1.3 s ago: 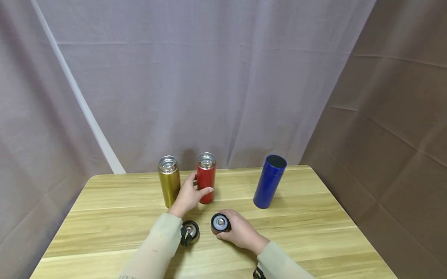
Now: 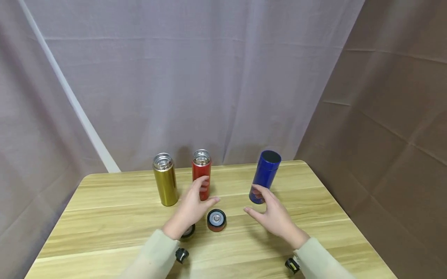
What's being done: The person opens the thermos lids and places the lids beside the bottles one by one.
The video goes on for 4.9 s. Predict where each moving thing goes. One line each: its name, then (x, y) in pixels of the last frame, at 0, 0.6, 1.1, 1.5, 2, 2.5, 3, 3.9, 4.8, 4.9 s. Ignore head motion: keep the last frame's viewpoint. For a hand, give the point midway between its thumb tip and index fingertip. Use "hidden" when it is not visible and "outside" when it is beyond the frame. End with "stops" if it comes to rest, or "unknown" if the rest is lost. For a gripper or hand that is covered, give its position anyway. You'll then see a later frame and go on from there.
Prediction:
blue thermos bottle: (263, 181) (263, 181) (263, 181) (262, 181) (259, 190) (243, 192) (220, 202) (191, 211) stops
blue thermos lid: (270, 160) (270, 160) (270, 160) (270, 160) (258, 171) (251, 169) (242, 186) (231, 198) (230, 203) (230, 203)
left hand: (222, 187) (252, 184) (262, 183) (267, 182) (266, 183) (256, 184) (235, 199) (217, 205) (218, 211) (217, 212)
right hand: (256, 195) (280, 173) (281, 162) (277, 160) (263, 171) (255, 170) (245, 182) (231, 197) (232, 202) (231, 204)

